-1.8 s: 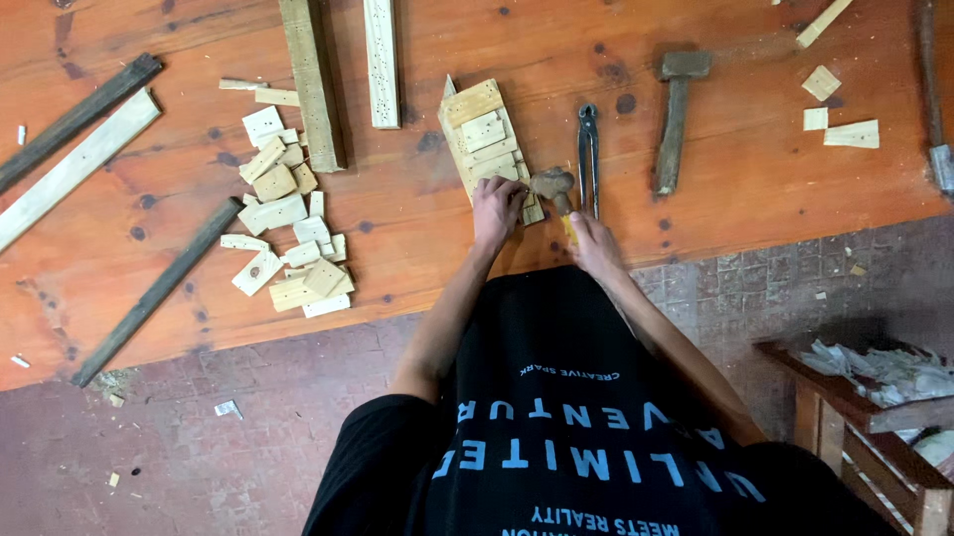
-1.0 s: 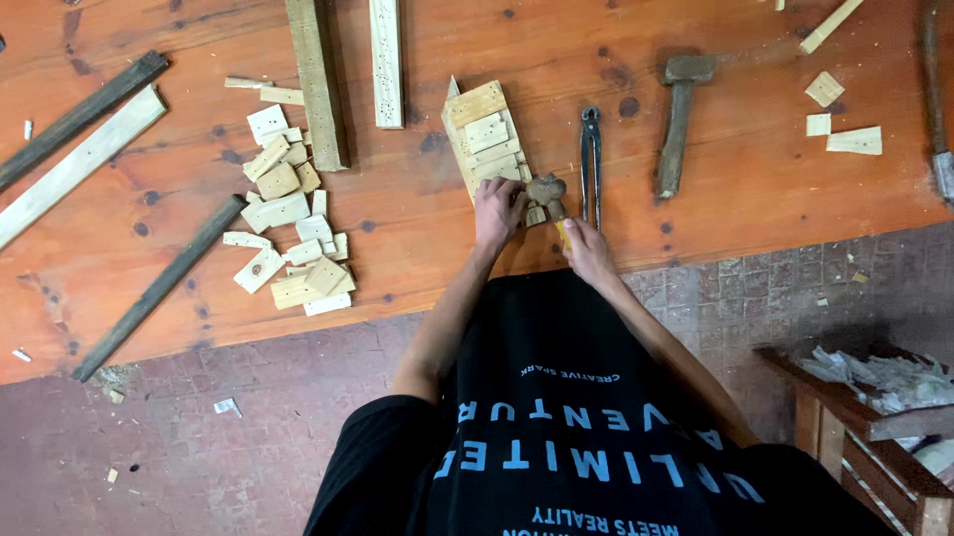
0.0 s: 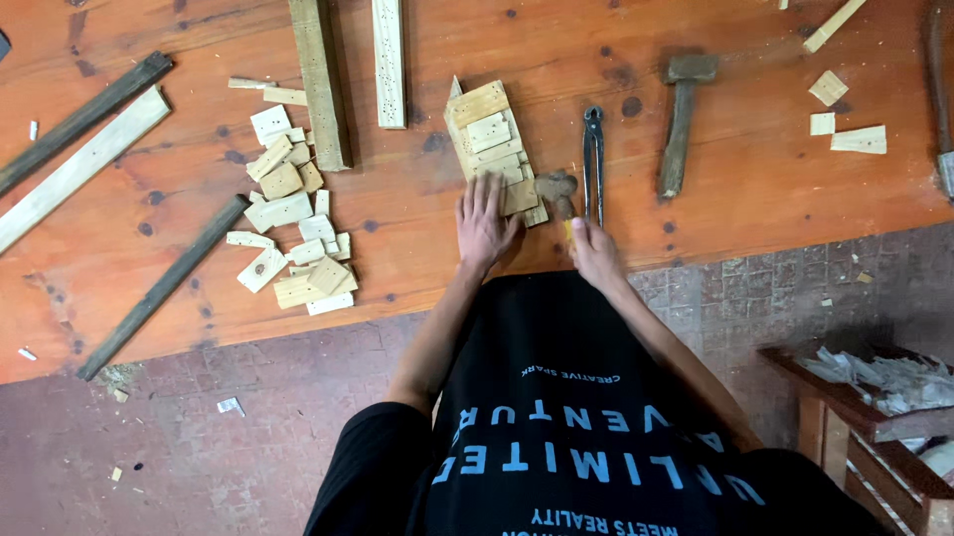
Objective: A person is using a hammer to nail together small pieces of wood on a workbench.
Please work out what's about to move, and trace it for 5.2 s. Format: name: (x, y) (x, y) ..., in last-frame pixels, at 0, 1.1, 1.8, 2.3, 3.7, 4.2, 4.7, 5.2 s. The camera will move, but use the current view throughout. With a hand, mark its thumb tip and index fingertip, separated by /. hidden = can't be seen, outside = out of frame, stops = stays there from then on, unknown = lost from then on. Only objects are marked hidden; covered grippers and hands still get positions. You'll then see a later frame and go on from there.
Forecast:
claw hammer with yellow handle: (565, 208) (571, 183) (562, 162) (562, 164) (560, 174) stops
small narrow wood strip: (322, 204) (322, 204) (322, 204) (322, 204) (322, 204) (320, 207) (362, 214) (377, 220)
left hand: (519, 213)/(500, 176) (518, 218)/(491, 180) (510, 213)/(490, 181) (509, 215)/(490, 181) (382, 232)/(374, 213) (320, 246)/(313, 230) (323, 245)/(321, 234) (360, 244)/(350, 223)
right hand: (577, 219)/(569, 241) (567, 204)/(578, 203) (561, 188)/(572, 174) (557, 190)/(572, 178) (406, 235)/(406, 219) (321, 220)/(302, 205) (366, 218)/(359, 201) (382, 228)/(379, 209)

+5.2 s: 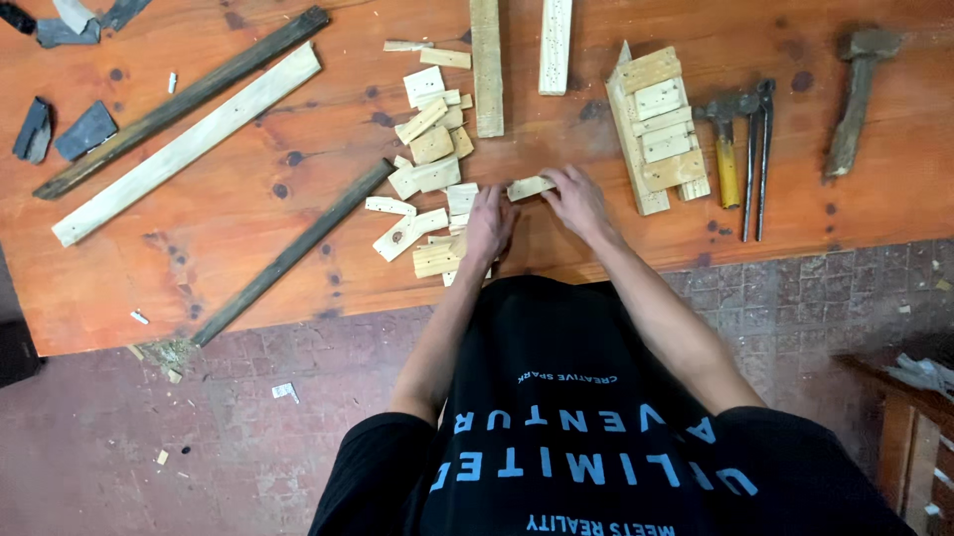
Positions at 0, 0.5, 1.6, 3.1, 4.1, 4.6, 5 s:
small narrow wood strip: (531, 186) (601, 198) (670, 198) (685, 194) stops
left hand: (516, 210)/(510, 186) (585, 212)/(582, 191) (667, 214)/(657, 195) (752, 94)/(750, 85) outside outside outside
right hand: (542, 194)/(541, 173) (614, 207)/(617, 186) (699, 203)/(702, 183) (783, 88)/(800, 74) outside outside outside

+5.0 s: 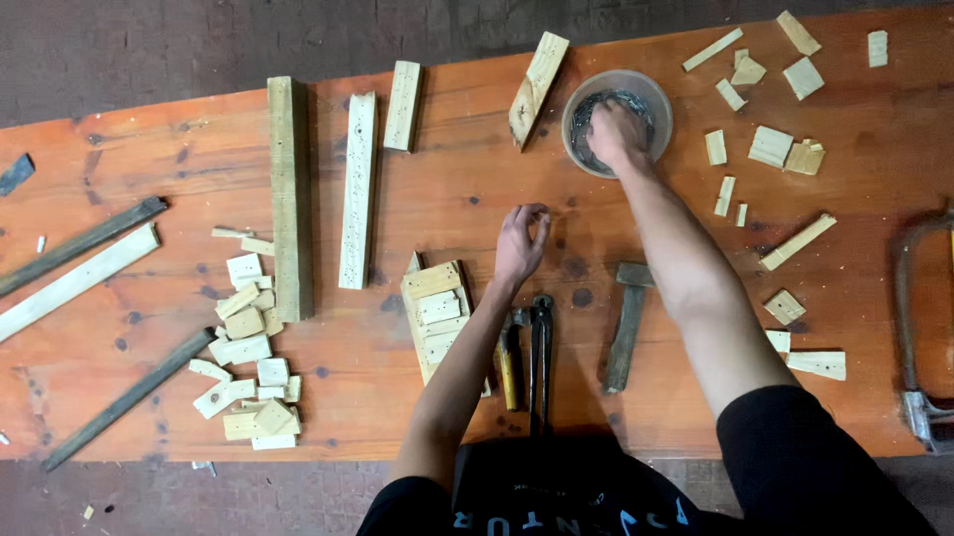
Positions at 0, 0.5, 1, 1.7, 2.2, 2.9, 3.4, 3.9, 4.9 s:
claw hammer with yellow handle: (507, 354) (507, 354) (507, 354) (507, 354) (507, 354) (507, 354) (505, 352) (512, 372) (465, 436)
small metal nail: hidden (578, 181) (457, 370) (430, 413) (434, 412) (439, 408) (443, 403) (445, 402) hidden
left hand: (545, 219)/(546, 213) (518, 263)/(519, 253) (456, 381)/(454, 374) (433, 416)/(434, 413) (438, 415)/(439, 413) (440, 411)/(443, 408) (444, 409)/(445, 405) (446, 406)/(447, 403) (439, 412)/(440, 406)
right hand: (595, 130)/(598, 124) (581, 180)/(582, 178) (462, 370)/(462, 363) (491, 406)/(507, 394) (497, 400)/(515, 384) (496, 402)/(515, 385) (495, 401)/(514, 388) (508, 395)/(522, 409) (477, 452)/(486, 476)

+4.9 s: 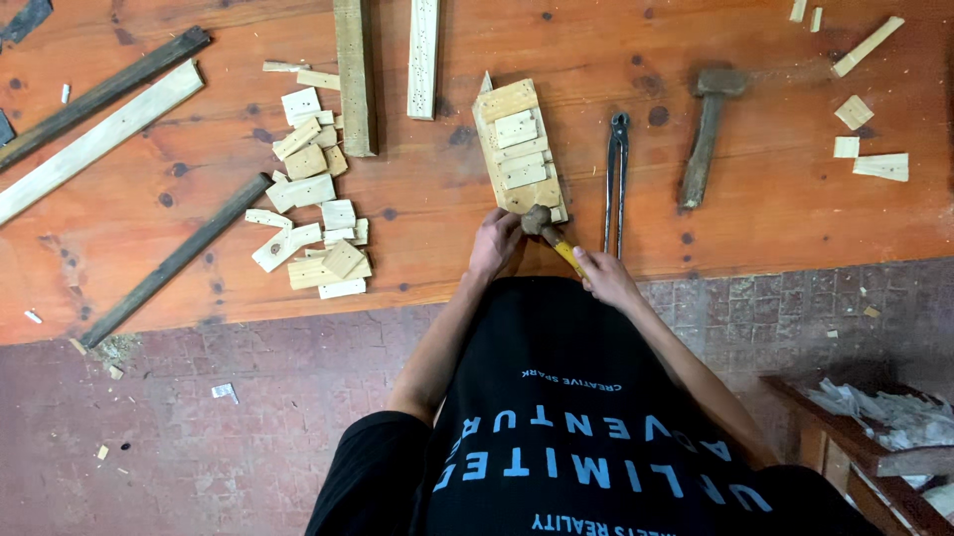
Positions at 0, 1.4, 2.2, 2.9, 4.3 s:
claw hammer with yellow handle: (556, 241) (555, 236) (560, 237) (576, 235) (552, 241)
left hand: (522, 229)/(522, 224) (524, 230)/(519, 225) (525, 244)/(505, 193) stops

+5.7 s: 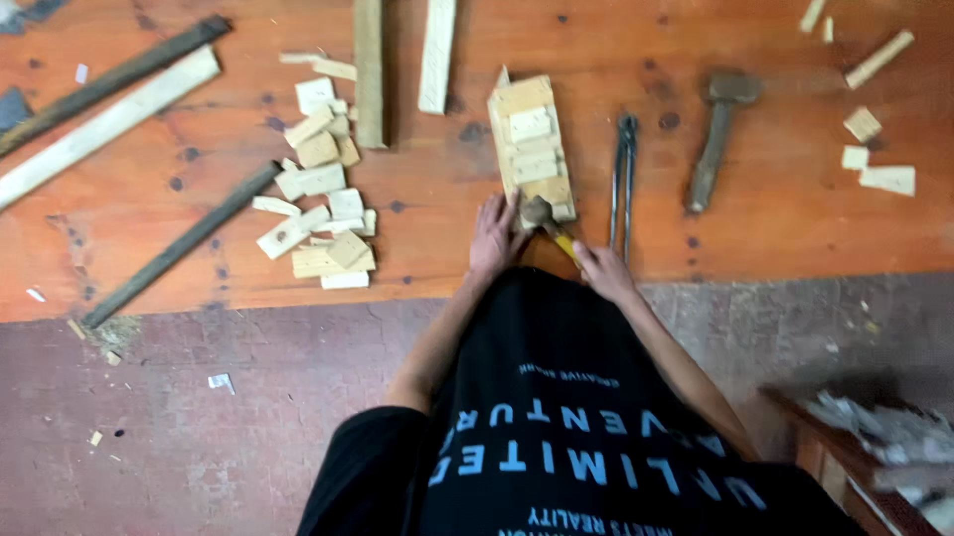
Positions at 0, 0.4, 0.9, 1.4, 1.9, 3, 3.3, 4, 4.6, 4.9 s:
claw hammer with yellow handle: (558, 234) (565, 241) (568, 247) (564, 229) (556, 246) (562, 241) (577, 236) (592, 165) (588, 167) (586, 183)
left hand: (535, 236)/(520, 195) (531, 232)/(516, 190) (530, 232)/(517, 189) (531, 233)/(516, 190) (526, 232)/(515, 190) (528, 228)/(517, 188) (531, 230)/(520, 191) (533, 221)/(516, 188) (543, 214)/(530, 181) (565, 201)/(557, 171)
right hand: (573, 262)/(580, 273) (577, 246)/(578, 274) (578, 255)/(580, 278) (579, 239)/(578, 268) (570, 253)/(579, 284) (575, 247)/(581, 273) (591, 248)/(589, 270) (588, 197)/(598, 195) (579, 201)/(599, 186) (583, 197)/(601, 183)

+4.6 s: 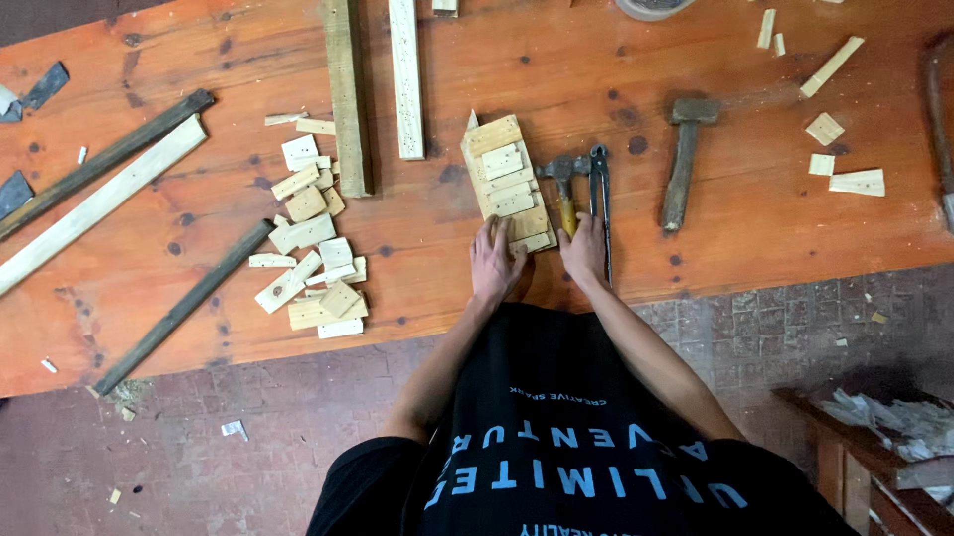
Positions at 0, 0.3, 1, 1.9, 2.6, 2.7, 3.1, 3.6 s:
small metal nail: hidden hidden hidden hidden hidden hidden (634, 7) (572, 171)
left hand: (525, 250)/(509, 220) (544, 236)/(534, 208) (627, 114)/(618, 88) (625, 17)/(616, 8) (606, 39)/(597, 30) (604, 41)/(595, 32) (596, 61)/(590, 51) (577, 174)/(575, 162)
right hand: (559, 233)/(577, 217) (563, 229)/(579, 214) (647, 106)/(655, 105) (619, 2)/outside outside outside (629, 13)/(631, 16) (573, 171)/(569, 177)

